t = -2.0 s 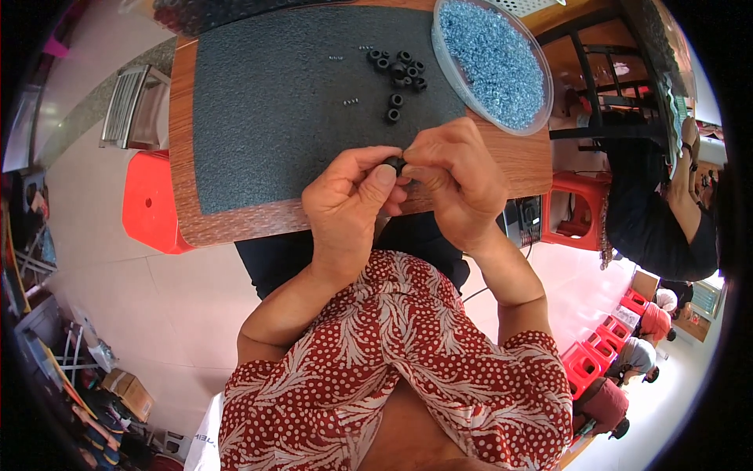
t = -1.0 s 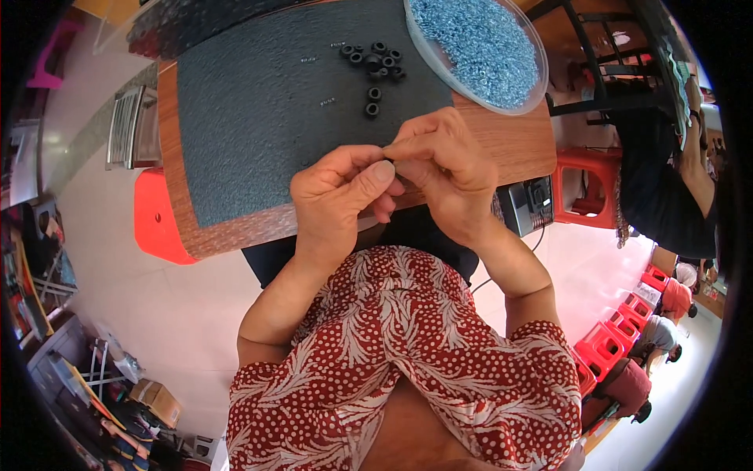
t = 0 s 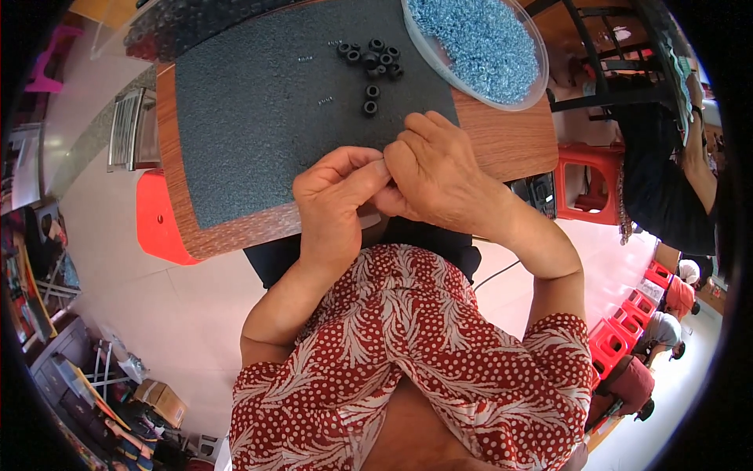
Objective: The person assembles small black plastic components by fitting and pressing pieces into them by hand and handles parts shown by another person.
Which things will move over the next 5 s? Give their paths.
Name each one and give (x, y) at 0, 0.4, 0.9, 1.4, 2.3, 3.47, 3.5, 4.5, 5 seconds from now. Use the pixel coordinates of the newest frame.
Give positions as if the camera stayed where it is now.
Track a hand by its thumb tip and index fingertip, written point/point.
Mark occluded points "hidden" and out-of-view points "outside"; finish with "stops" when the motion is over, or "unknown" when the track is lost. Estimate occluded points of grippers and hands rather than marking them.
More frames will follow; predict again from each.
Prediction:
black plastic cord-lock housing: (384, 168) (386, 179) (389, 177) (384, 162) (372, 158) (404, 154) (405, 154) (415, 172) (409, 172)
black plastic plunger: hidden hidden hidden hidden hidden (416, 154) (417, 154) (430, 174) (424, 177)
left hand: (376, 157)/(385, 158) (372, 175)/(392, 181) (375, 165)/(393, 182) (376, 158)/(386, 154) (372, 163)/(377, 155) (405, 156)/(405, 139) (405, 157)/(405, 139) (415, 174)/(412, 153) (412, 174)/(414, 148)
right hand: (385, 187)/(409, 167) (387, 190)/(418, 179) (395, 185)/(418, 176) (385, 175)/(413, 166) (395, 182)/(408, 171) (415, 173)/(425, 135) (416, 173)/(424, 135) (433, 181)/(444, 161) (433, 183)/(437, 167)

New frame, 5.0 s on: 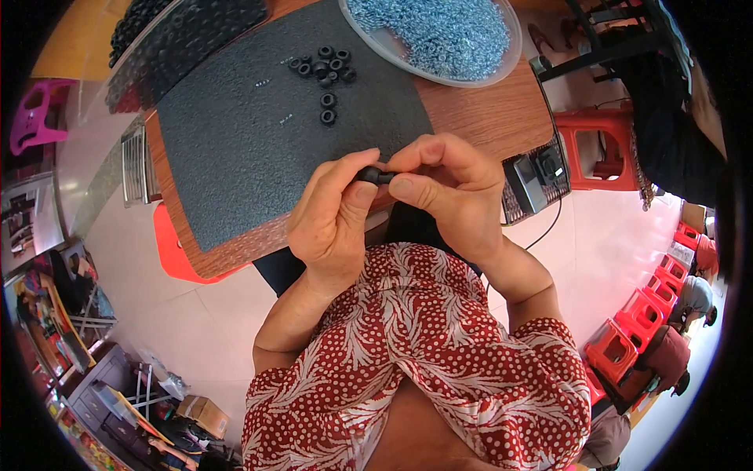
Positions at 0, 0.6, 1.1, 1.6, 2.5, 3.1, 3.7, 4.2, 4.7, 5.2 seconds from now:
black plastic cord-lock housing: (368, 175) (372, 185) (374, 170) (376, 168) (374, 167) (381, 166) (391, 160) (387, 171) (384, 180) (386, 168)
left hand: (371, 177)/(369, 150) (379, 190)/(373, 160) (375, 178)/(373, 155) (372, 172)/(379, 152) (373, 170)/(381, 155) (379, 169)/(383, 161) (383, 156)/(389, 156) (375, 160)/(386, 159) (373, 176)/(386, 177) (380, 164)/(390, 167)
right hand: (397, 182)/(397, 165) (395, 199)/(402, 183) (403, 171)/(403, 173) (394, 157)/(400, 164) (399, 176)/(406, 174) (400, 172)/(399, 168) (395, 187)/(399, 150) (384, 190)/(405, 174) (383, 195)/(408, 182) (386, 189)/(409, 170)

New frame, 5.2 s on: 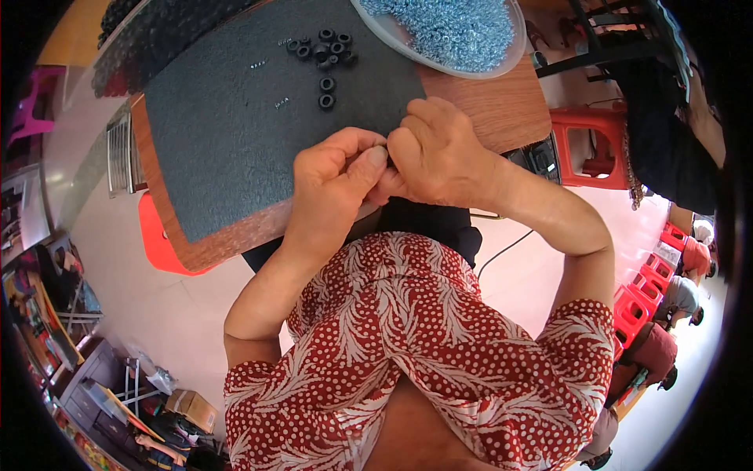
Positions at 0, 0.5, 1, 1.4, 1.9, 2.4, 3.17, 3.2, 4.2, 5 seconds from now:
black plastic cord-lock housing: (387, 155) (381, 148) (382, 151) (397, 148) (390, 144) (383, 146) (372, 140) (372, 140) (367, 144) (327, 138)
left hand: (382, 151)/(391, 155) (381, 155)/(385, 143) (389, 157)/(387, 140) (404, 153)/(401, 135) (389, 146)/(393, 134) (376, 144)/(388, 132) (367, 142)/(379, 130) (366, 140)/(378, 130) (361, 153)/(371, 140) (319, 136)/(336, 124)
right hand: (386, 177)/(411, 159) (394, 170)/(402, 149) (414, 179)/(406, 140) (419, 174)/(421, 166) (408, 164)/(425, 164) (406, 152)/(399, 130) (403, 146)/(387, 122) (402, 145)/(387, 120) (384, 148)/(384, 134) (373, 81)/(372, 70)

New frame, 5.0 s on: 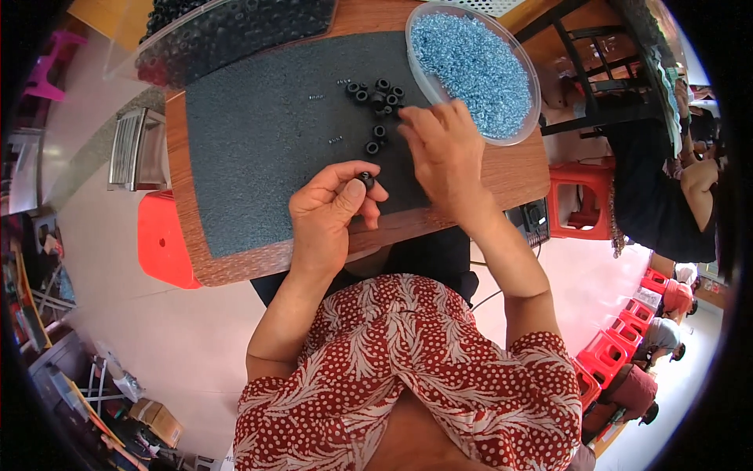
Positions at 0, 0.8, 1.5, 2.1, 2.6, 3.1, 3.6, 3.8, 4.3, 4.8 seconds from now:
black plastic cord-lock housing: (366, 180) (369, 178) (372, 178) (387, 189) (390, 193) (390, 194) (391, 196) (389, 198) (387, 204) (387, 221)
black plastic plunger: hidden (391, 137) (404, 174) (403, 182) (404, 188) (404, 192) (401, 194) (399, 196) (399, 203) (401, 222)
left hand: (361, 177)/(374, 169) (364, 178)/(377, 167) (370, 181)/(378, 163) (384, 193)/(391, 173) (388, 197)/(390, 176) (389, 199)/(393, 179) (388, 202)/(393, 183) (390, 203)/(393, 185) (385, 209)/(384, 190) (394, 227)/(385, 203)
right hand: (408, 134)/(411, 126) (400, 148)/(408, 134) (404, 182)/(409, 166) (409, 191)/(411, 179) (413, 189)/(412, 180) (415, 188)/(408, 177) (411, 193)/(408, 187) (406, 200)/(409, 190) (411, 209)/(412, 196) (410, 230)/(418, 217)

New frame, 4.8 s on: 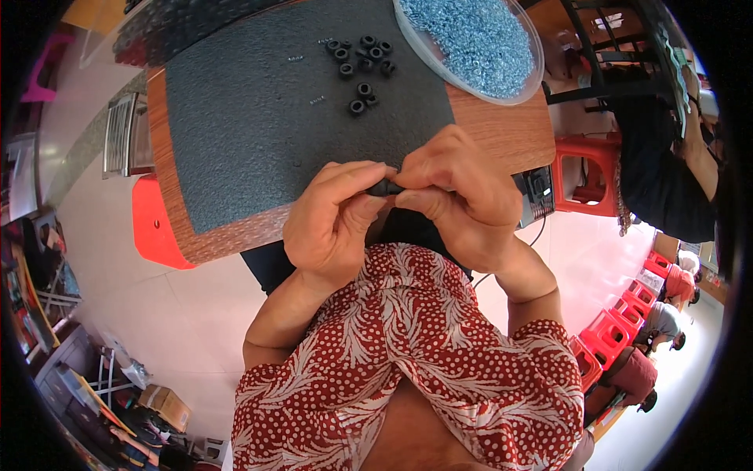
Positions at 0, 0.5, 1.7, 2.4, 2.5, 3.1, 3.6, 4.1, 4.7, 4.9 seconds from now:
black plastic cord-lock housing: (378, 187) (386, 208) (381, 165) (386, 158) (390, 161) (390, 158) (392, 171) hidden hidden hidden
black plastic plunger: (393, 187) (398, 209) (392, 162) hidden hidden hidden hidden hidden hidden hidden
left hand: (386, 193)/(374, 167) (390, 216)/(379, 186) (381, 170)/(382, 154) (375, 155)/(381, 149) (380, 156)/(384, 153) (377, 148)/(381, 150) (379, 162)/(397, 181) (375, 157)/(396, 178) (336, 140)/(337, 127) (362, 129)/(361, 107)
right hand: (404, 197)/(412, 181) (409, 222)/(418, 199) (403, 172)/(405, 152) (392, 167)/(394, 140) (394, 170)/(398, 140) (382, 173)/(393, 145) (396, 179)/(417, 169) (394, 181)/(414, 177) outside unknown

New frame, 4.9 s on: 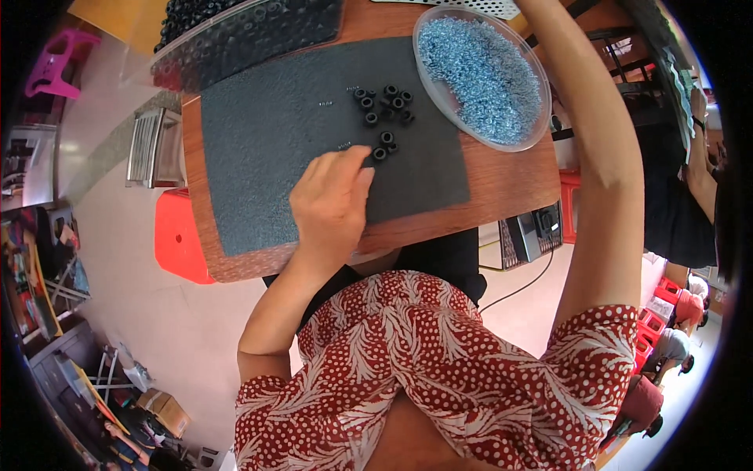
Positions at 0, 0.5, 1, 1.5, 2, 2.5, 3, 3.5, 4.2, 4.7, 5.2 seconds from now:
black plastic cord-lock housing: (379, 154) (358, 169) (337, 185) (318, 200) (333, 199) (344, 201) (351, 196) (355, 195) (363, 197) (355, 191) (360, 188)
small metal spring: (344, 145) (344, 145) (344, 145) (330, 146) (339, 199) (347, 202) (351, 200) (355, 199) (366, 197) (358, 190) (362, 187)
black plastic plunger: (392, 148) (392, 148) (392, 148) (392, 148) (392, 148) (392, 148) (392, 148) (392, 148) (392, 148) (381, 140) (392, 164)
left hand: (365, 170)/(363, 152) (362, 173)/(367, 160) (358, 205)/(355, 190) (333, 196)/(321, 183) (340, 200)/(337, 178) (352, 204)/(351, 180) (358, 199)/(354, 177) (358, 197)/(357, 178) (363, 195)/(370, 185) (353, 188)/(361, 177) (358, 185)/(363, 176)
right hand: outside (418, 96)/(421, 88) (366, 139)/(359, 128) (352, 149)/(346, 139) (364, 193)/(362, 181) (369, 203)/(372, 190) (377, 196)/(376, 189) (382, 196)/(376, 183) (400, 184)/(397, 171) (386, 146)/(394, 137) (401, 171)/(403, 156)

